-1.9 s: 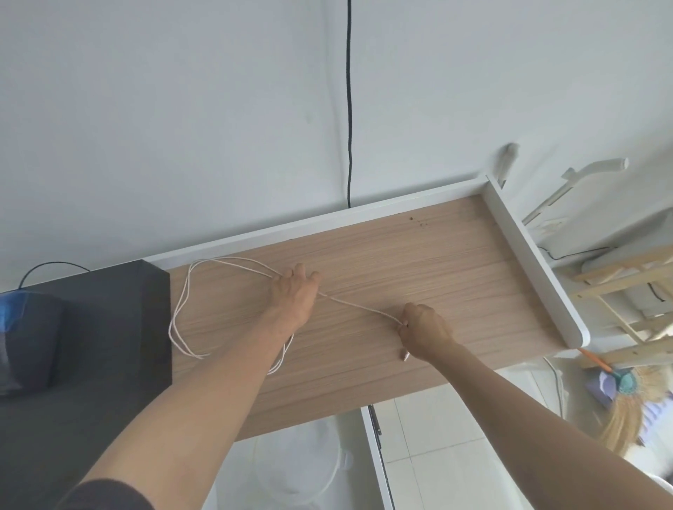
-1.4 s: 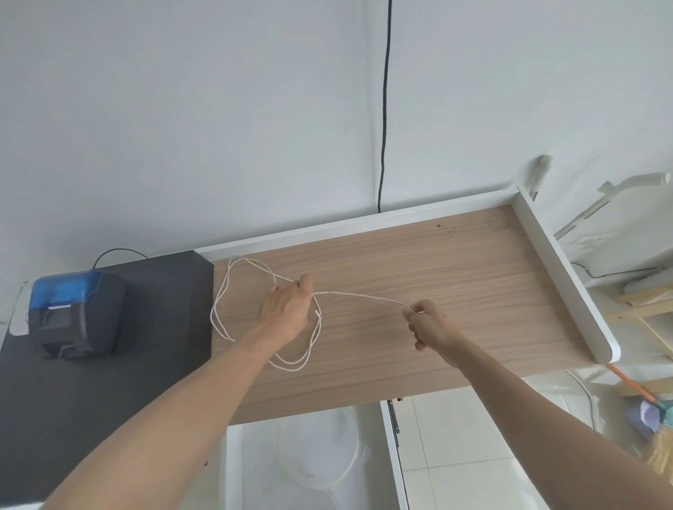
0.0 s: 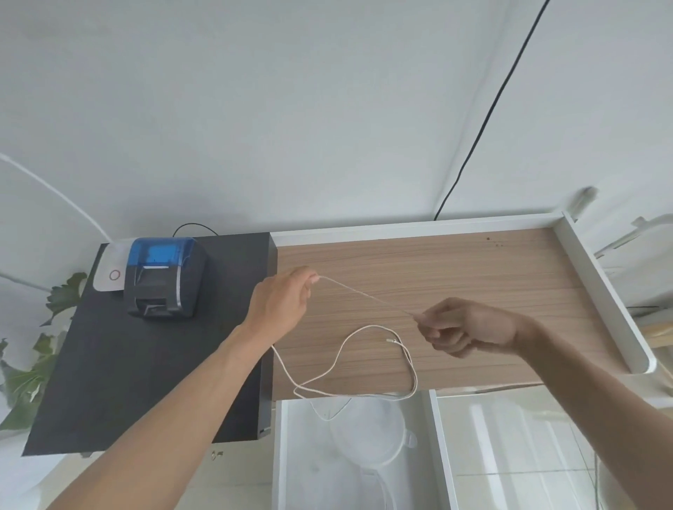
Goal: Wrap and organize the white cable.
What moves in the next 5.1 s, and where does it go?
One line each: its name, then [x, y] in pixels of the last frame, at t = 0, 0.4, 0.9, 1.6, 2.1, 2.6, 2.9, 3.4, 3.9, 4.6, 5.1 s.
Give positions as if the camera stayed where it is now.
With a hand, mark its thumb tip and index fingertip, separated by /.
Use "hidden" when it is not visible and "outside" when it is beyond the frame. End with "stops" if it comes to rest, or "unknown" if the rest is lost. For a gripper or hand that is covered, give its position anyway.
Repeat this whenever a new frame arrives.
white cable: [331, 363] [367, 334] [310, 338] [345, 304] [349, 318] [336, 298] [356, 285] [358, 303] [377, 291] [358, 313] [393, 309]
left hand: [308, 276]/[311, 283] [333, 351]/[345, 350] [301, 277]/[303, 288] [307, 309]/[314, 311] [302, 340]/[312, 347] [294, 293]/[295, 306] [294, 304]/[291, 327] [313, 313]/[309, 335] [295, 316]/[295, 337] [287, 300]/[295, 314] [336, 359]/[333, 385]
right hand: [415, 311]/[438, 328] [466, 254]/[453, 251] [401, 301]/[427, 324] [414, 293]/[410, 308] [455, 257]/[461, 251] [408, 308]/[440, 324] [456, 266]/[463, 272] [425, 274]/[425, 284] [444, 269]/[453, 274] [387, 324]/[413, 341] [419, 263]/[409, 263]

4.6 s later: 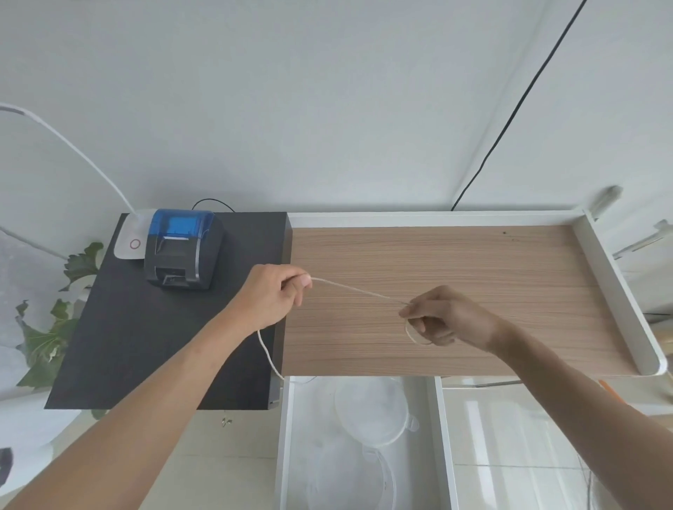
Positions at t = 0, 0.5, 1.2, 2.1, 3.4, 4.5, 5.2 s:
white cable: [373, 294] [409, 292] [424, 296] [430, 334] [414, 316] [396, 306] [395, 324]
left hand: [304, 277]/[311, 291] [350, 337]/[346, 361] [309, 287]/[314, 304] [298, 280]/[301, 298] [308, 282]/[314, 293] [352, 341]/[353, 362] [327, 340]/[324, 324]
right hand: [403, 306]/[429, 324] [437, 250]/[428, 248] [432, 275]/[446, 292] [423, 323]/[452, 341] [402, 317]/[406, 342] [386, 332]/[388, 316] [382, 343]/[403, 344]

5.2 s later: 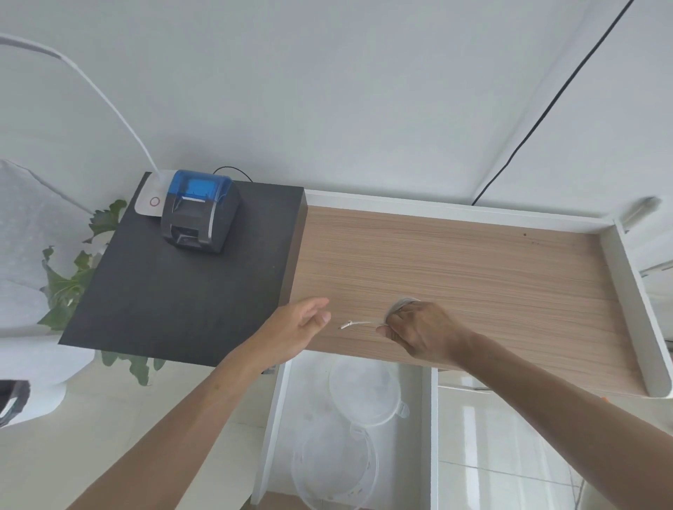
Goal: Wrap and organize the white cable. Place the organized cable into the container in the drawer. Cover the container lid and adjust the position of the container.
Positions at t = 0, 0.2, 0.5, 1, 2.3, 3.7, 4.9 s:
white cable: [397, 307] [395, 326] [385, 378] [337, 488] [342, 465] [344, 459] [347, 464]
left hand: [328, 313]/[328, 299] [328, 338]/[325, 315] [326, 376]/[319, 337] [308, 437]/[302, 393] [308, 444]/[299, 408] [312, 429]/[302, 398] [346, 382]/[327, 379]
right hand: [382, 323]/[403, 329] [379, 335]/[405, 343] [376, 371]/[402, 392] [345, 464]/[366, 491] [345, 460]/[362, 479] [356, 472]/[348, 465] [392, 409]/[402, 441]

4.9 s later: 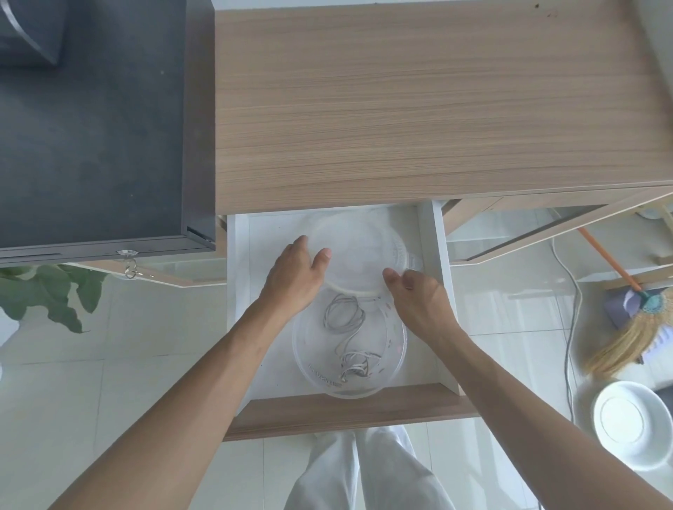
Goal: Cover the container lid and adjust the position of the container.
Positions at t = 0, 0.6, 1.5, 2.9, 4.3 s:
round translucent plastic lid: [357, 252] [343, 271] [340, 309] stops
round clear plastic container: [349, 342] [349, 342] [349, 342] [335, 313] [334, 311]
left hand: [324, 250]/[300, 256] [308, 278]/[291, 270] [306, 340]/[277, 313] [301, 330]/[258, 291] [306, 330]/[260, 280]
right hand: [391, 266]/[409, 299] [383, 280]/[407, 308] [379, 328]/[395, 294] [378, 328]/[404, 284] [330, 286]/[339, 242]

